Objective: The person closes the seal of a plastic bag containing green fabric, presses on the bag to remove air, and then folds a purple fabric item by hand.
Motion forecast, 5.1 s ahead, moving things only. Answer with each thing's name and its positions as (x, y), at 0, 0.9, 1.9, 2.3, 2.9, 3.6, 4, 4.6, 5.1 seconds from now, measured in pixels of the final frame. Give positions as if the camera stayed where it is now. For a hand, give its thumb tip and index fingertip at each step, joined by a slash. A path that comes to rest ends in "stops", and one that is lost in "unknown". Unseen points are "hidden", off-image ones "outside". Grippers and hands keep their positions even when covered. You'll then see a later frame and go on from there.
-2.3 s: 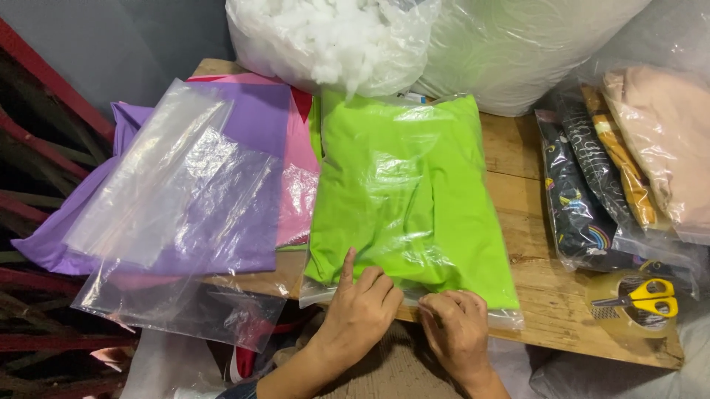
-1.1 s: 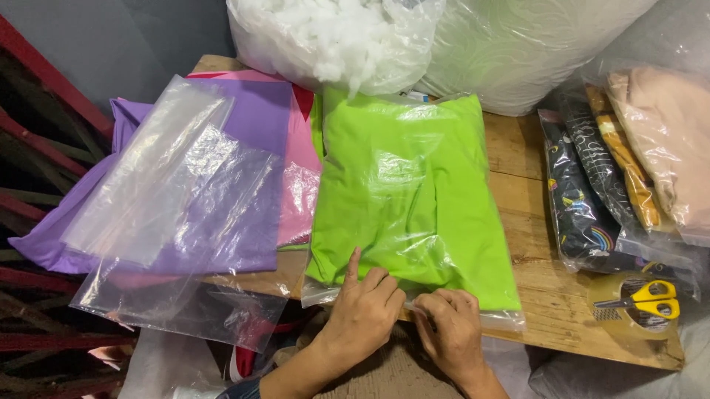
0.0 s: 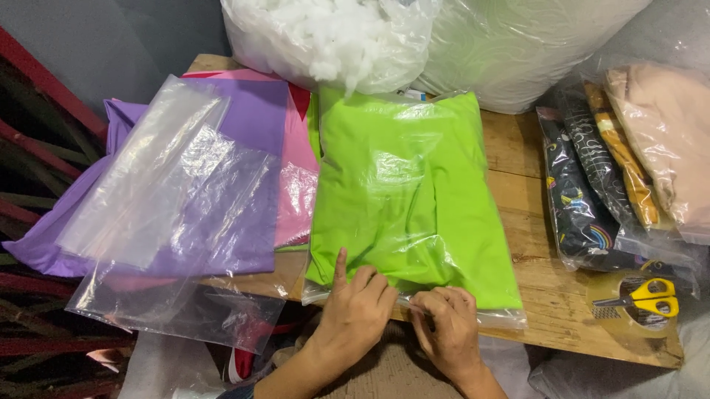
clear zip bag with green fabric: (407, 201) (406, 202) (406, 202) (407, 202) (407, 200) (383, 181) (381, 169) (383, 176) (384, 176)
left hand: (381, 289)/(382, 305) (372, 288)/(368, 308) (409, 295)/(403, 315) (413, 294)/(407, 309) (417, 293)/(413, 309) (372, 234)/(375, 244) (443, 228)/(439, 215) (452, 233)/(448, 234) (460, 238)/(454, 233)
right hand: (415, 303)/(417, 304) (400, 298)/(402, 302) (434, 310)/(439, 308) (439, 308)/(441, 307) (452, 311)/(454, 308) (458, 273)/(484, 250) (460, 216)/(475, 171) (479, 225)/(482, 195) (480, 221)/(485, 194)

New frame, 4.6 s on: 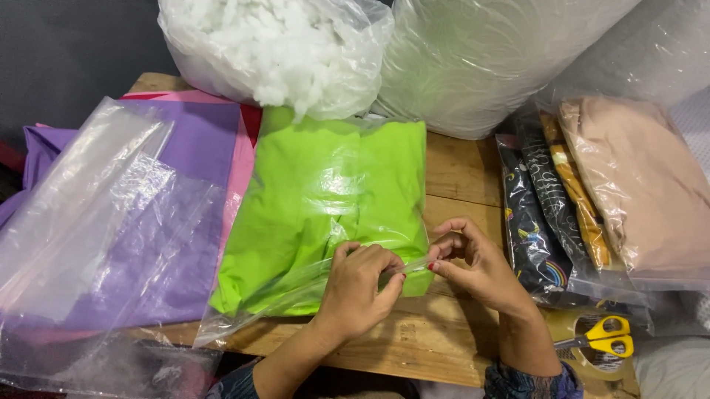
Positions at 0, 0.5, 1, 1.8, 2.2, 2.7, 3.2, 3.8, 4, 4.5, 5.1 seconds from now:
left hand: (402, 276)/(399, 276) (411, 282)/(405, 275) (411, 278)/(406, 278) (412, 280)/(406, 282) (413, 282)/(406, 283) (412, 282)/(406, 285) (409, 286)/(403, 287) (407, 285)/(401, 290) (403, 286)/(398, 289) stops
right hand: (431, 267)/(434, 235) (433, 261)/(438, 233) (430, 266)/(439, 238) (429, 273)/(432, 245) (427, 278)/(432, 245) (424, 278)/(430, 251) (423, 282)/(429, 250) (420, 282)/(426, 259) (421, 282)/(425, 256) (419, 282)/(423, 256) (415, 288)/(419, 257)

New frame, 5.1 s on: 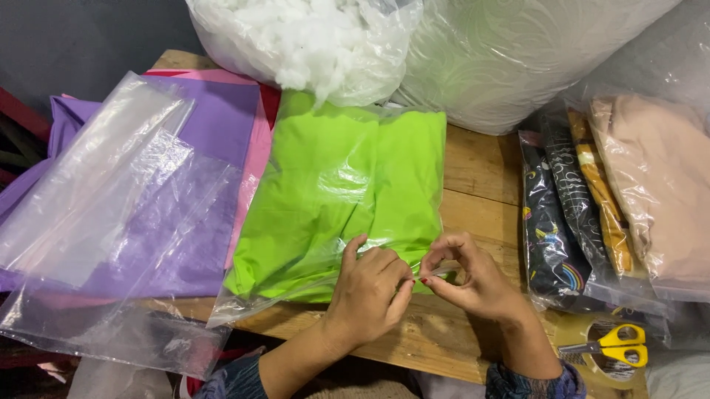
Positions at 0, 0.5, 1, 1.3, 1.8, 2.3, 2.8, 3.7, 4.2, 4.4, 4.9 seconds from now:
left hand: (411, 281)/(406, 285) (404, 283)/(401, 285) (407, 282)/(404, 285) (407, 285)/(400, 287) (405, 288)/(399, 290) (398, 284)/(393, 287) (393, 281)/(390, 286) stops
right hand: (425, 281)/(432, 250) (423, 283)/(430, 254) (418, 286)/(423, 257) (424, 284)/(429, 263) (419, 288)/(422, 269) (416, 280)/(419, 274) (415, 274)/(419, 272) (412, 274)/(419, 275) (410, 274)/(415, 275) (410, 272)/(416, 274) (415, 268)/(418, 272)

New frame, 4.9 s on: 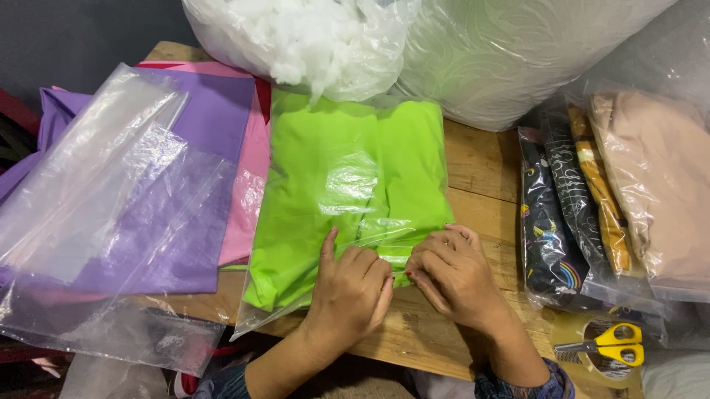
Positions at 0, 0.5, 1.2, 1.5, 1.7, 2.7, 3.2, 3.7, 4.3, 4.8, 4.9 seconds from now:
left hand: (388, 277)/(382, 281) (389, 280)/(383, 285) (382, 290)/(379, 291) (391, 293)/(387, 292) (389, 286)/(385, 290) (394, 284)/(388, 287) (391, 284)/(385, 290) (393, 289)/(389, 294) (393, 285)/(389, 290) (390, 282)/(388, 287) (391, 282)/(388, 284)
right hand: (411, 265)/(413, 269) (407, 269)/(414, 271) (409, 284)/(409, 279) (408, 285)/(409, 269) (412, 285)/(408, 261) (410, 283)/(409, 259) (406, 281)/(406, 269) stops

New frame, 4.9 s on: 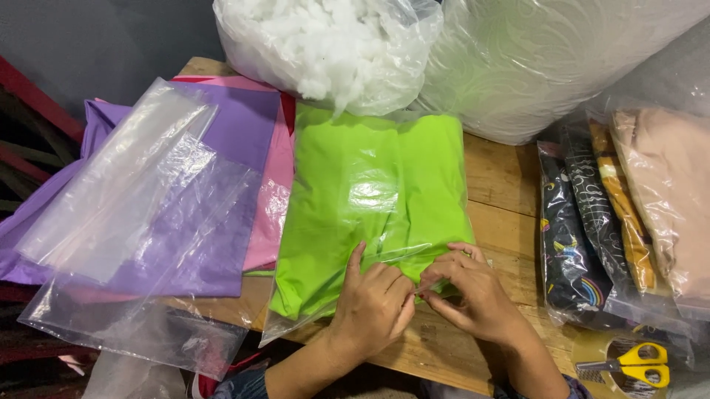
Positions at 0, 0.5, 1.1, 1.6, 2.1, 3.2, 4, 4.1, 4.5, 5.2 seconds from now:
clear zip bag with green fabric: (375, 209) (376, 209) (377, 210) (379, 211) (379, 210) (381, 213) (380, 219) (378, 221) (377, 224) (378, 217)
left hand: (411, 292)/(407, 295) (408, 293)/(403, 298) (412, 298)/(406, 300) (406, 292)/(401, 303) (404, 295)/(395, 306) (389, 307)/(379, 305) (373, 328)/(364, 326) (367, 322)/(359, 329) stops
right hand: (422, 294)/(425, 280) (423, 293)/(429, 280) (421, 296)/(426, 286) (418, 296)/(424, 288) (414, 296)/(420, 287) (407, 296)/(412, 292) (401, 320)/(403, 315) (398, 324)/(402, 318) (388, 329)/(393, 322) (384, 325)/(387, 320)

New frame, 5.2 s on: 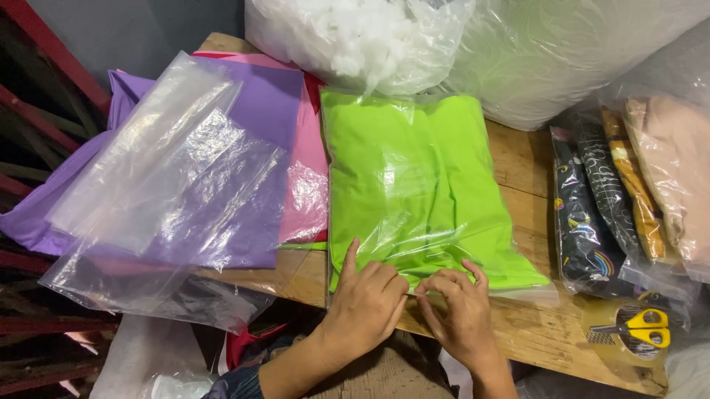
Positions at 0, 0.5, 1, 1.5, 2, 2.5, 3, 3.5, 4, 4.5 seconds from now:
clear zip bag with green fabric: (415, 192) (414, 191) (416, 194) (418, 199) (421, 202) stops
left hand: (405, 295)/(398, 298) (394, 293)/(386, 302) (385, 298)/(376, 301) (373, 303)/(366, 308) (374, 305)/(365, 312) (376, 311)/(365, 317) (375, 314)/(367, 319) stops
right hand: (419, 294)/(426, 287) (412, 294)/(417, 290) (412, 296)/(418, 293) (410, 297)/(415, 294) (406, 301)/(413, 295) (399, 308)/(408, 300) (392, 312)/(406, 306) (388, 315)/(400, 311) (384, 317)/(392, 320) (379, 318)/(389, 310)

